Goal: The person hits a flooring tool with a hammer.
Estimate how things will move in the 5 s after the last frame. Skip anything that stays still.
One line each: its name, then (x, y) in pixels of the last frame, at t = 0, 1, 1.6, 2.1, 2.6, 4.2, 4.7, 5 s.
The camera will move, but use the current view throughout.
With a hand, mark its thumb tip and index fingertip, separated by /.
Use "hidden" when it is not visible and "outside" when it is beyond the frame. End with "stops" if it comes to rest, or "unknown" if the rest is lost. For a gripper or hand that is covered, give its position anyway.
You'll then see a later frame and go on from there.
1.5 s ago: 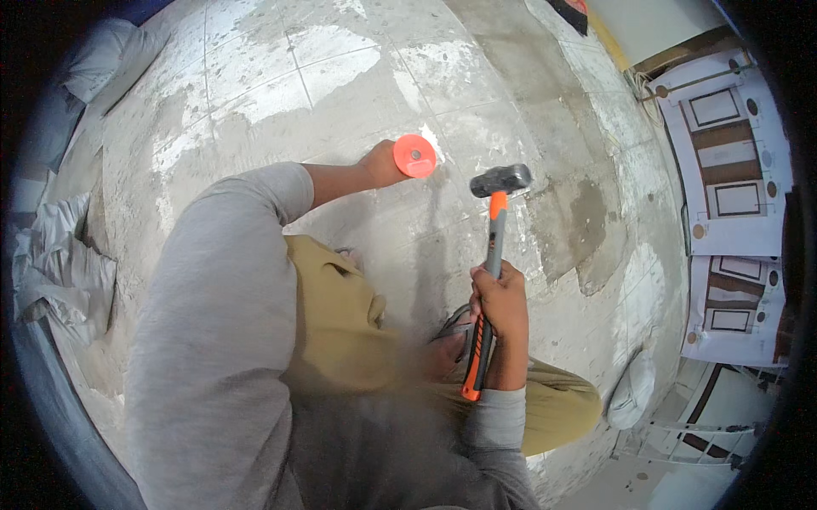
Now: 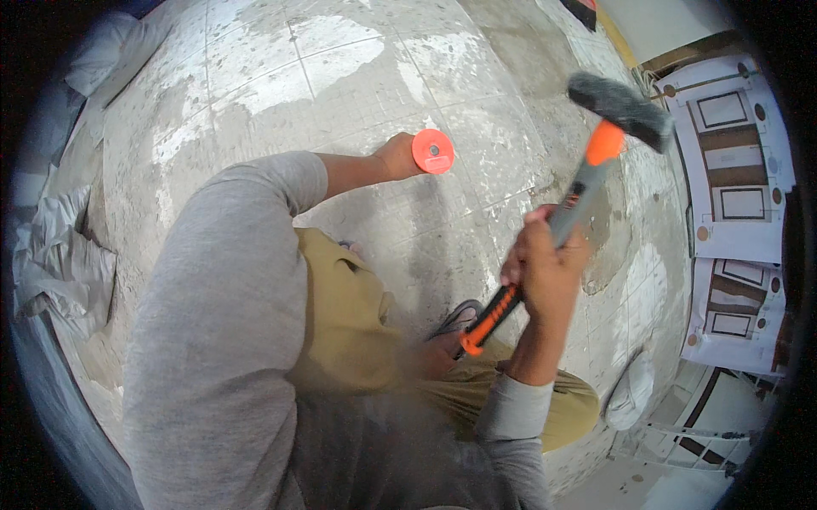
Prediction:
chisel with orange hand guard: (433, 152) (398, 37) (476, 54) outside (394, 112) (330, 93) (334, 91) (336, 95)
sledge hammer with orange and black handle: (571, 204) (435, 284) (443, 286) (478, 280) (488, 278) (499, 260) (490, 256) (492, 254)
left hand: (436, 168)/(431, 153) (414, 59)/(407, 50) (473, 84)/(474, 75) (421, 33)/(411, 3) (399, 160)/(397, 127) (325, 131)/(321, 113) (330, 127)/(322, 111) (337, 134)/(324, 124)
right hand: (532, 216)/(530, 220) (423, 294)/(426, 303) (433, 289)/(435, 293) (518, 310)/(523, 299) (519, 277)/(533, 275) (552, 241)/(560, 232) (544, 227)/(551, 210) (540, 225)/(548, 209)

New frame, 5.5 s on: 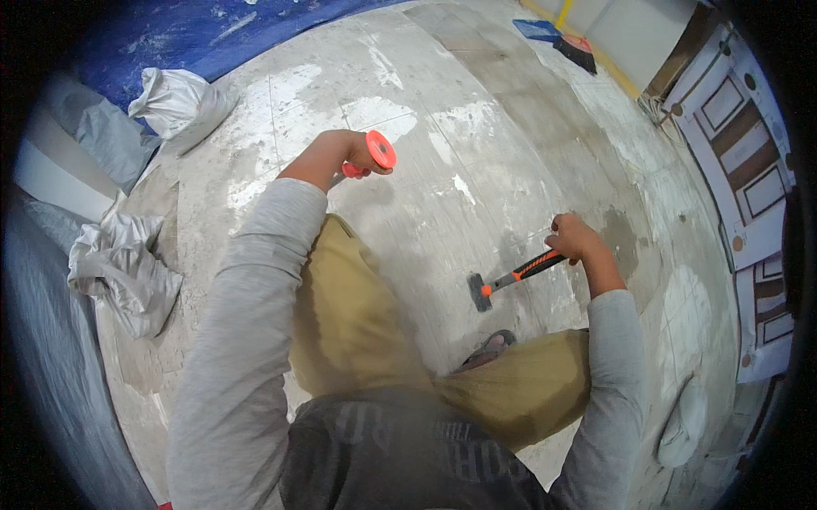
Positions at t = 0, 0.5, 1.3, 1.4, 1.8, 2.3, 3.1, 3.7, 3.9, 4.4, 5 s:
chisel with orange hand guard: (374, 153) (373, 154) (377, 159) (379, 159) (385, 163) (387, 163) (393, 165) stops
left hand: (388, 175)/(370, 171) (383, 179)/(368, 172) (381, 183)/(370, 172) (382, 184)/(372, 172) (389, 185)/(381, 175) (384, 187)/(379, 174) (383, 188)/(383, 175) (385, 189)/(387, 176) (384, 192)/(386, 179) (390, 193)/(395, 181) (391, 193)/(389, 182)

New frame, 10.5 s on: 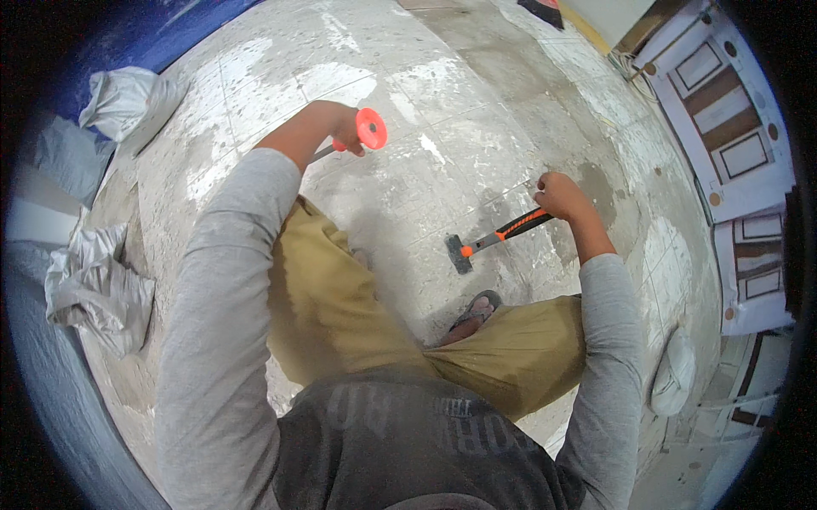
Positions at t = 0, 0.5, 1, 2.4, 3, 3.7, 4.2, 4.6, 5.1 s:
chisel with orange hand guard: (366, 131) (371, 135) (378, 128) (333, 115) (327, 112) (313, 112) (343, 133) (346, 136) (359, 138)
sledge hammer with orange and black handle: (495, 237) (500, 239) (523, 225) (495, 236) (493, 238) (486, 234) (467, 256) (477, 257) (487, 246)
left hand: (359, 156)/(355, 142) (368, 161)/(367, 147) (386, 149)/(389, 140) (341, 139)/(326, 135) (348, 128)/(328, 126) (315, 131)/(312, 125) (341, 150)/(344, 154) (347, 154)/(351, 148) (361, 163)/(361, 150)
right hand: (540, 197)/(544, 192) (540, 200)/(547, 199) (553, 211)/(554, 202) (519, 196)/(531, 198) (524, 200)/(532, 201) (509, 195)/(507, 189) (482, 197)/(477, 188) (496, 203)/(494, 199) (517, 233)/(512, 229)

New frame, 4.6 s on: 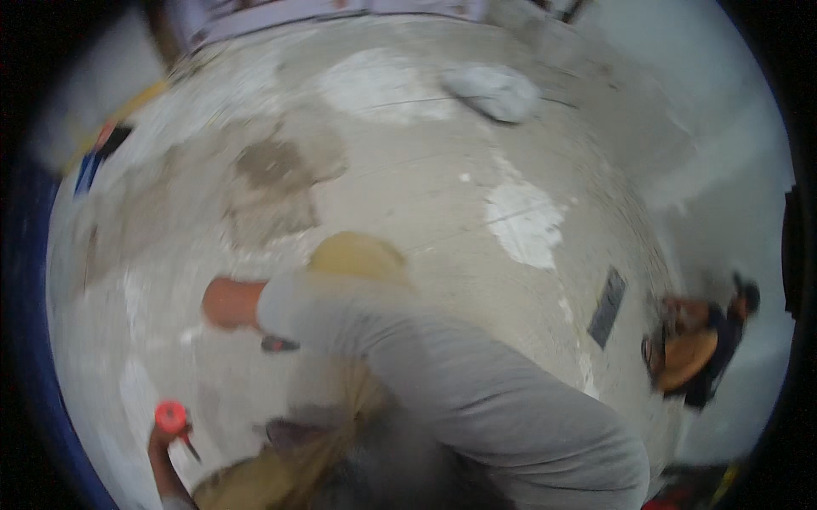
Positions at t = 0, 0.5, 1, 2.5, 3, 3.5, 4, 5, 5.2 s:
chisel with orange hand guard: (172, 419) (170, 419) (167, 424) (161, 427) (162, 423) (93, 308) outside (181, 391) (184, 386)
sledge hammer with orange and black handle: (276, 342) (258, 343) (259, 341) (267, 322) (265, 323) (283, 345) (278, 314) (277, 353) (280, 353)
left hand: (187, 423)/(183, 416) (189, 424)/(180, 419) (186, 432)/(182, 433) (182, 432)/(175, 431) (181, 430)/(171, 425) (122, 364)/(132, 293) unknown
right hand: (226, 316)/(224, 314) (248, 312)/(246, 313) (249, 310)/(242, 308) (269, 334)/(264, 325) (272, 327)/(265, 323) (266, 315)/(263, 311) (279, 306)/(275, 298) (269, 357)/(274, 361) (269, 357)/(271, 362)

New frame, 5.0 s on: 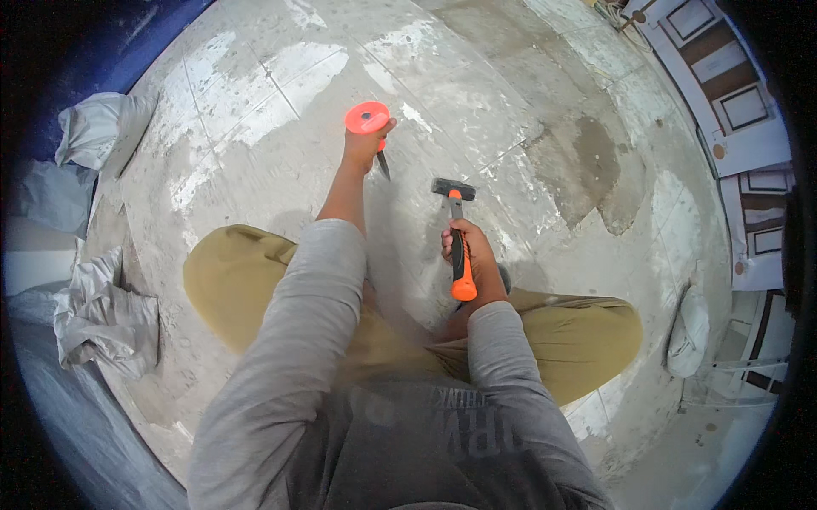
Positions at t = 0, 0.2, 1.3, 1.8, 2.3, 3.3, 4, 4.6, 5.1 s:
chisel with orange hand guard: (369, 124) (375, 126) (402, 137) (400, 139) (391, 137) (401, 154) (409, 152) (384, 138) (406, 148)
sledge hammer with orange and black handle: (458, 231) (457, 233) (466, 183) (517, 105) (517, 191) (450, 216) (498, 163) (497, 218) (605, 167)
left hand: (394, 118)/(381, 117) (400, 128)/(389, 124) (416, 146)/(408, 131) (411, 147)/(405, 132) (411, 145)/(402, 133) (422, 154)/(420, 139) (423, 164)/(416, 146) (405, 142)/(395, 133) (423, 157)/(415, 144)
right hand: (451, 223)/(447, 229) (449, 222)/(443, 224) (451, 203)/(451, 202) (469, 132)/(484, 133) (497, 207)/(497, 210) (445, 225)/(454, 227) (470, 186)/(477, 187) (478, 230)/(481, 237) (573, 164)/(569, 171)

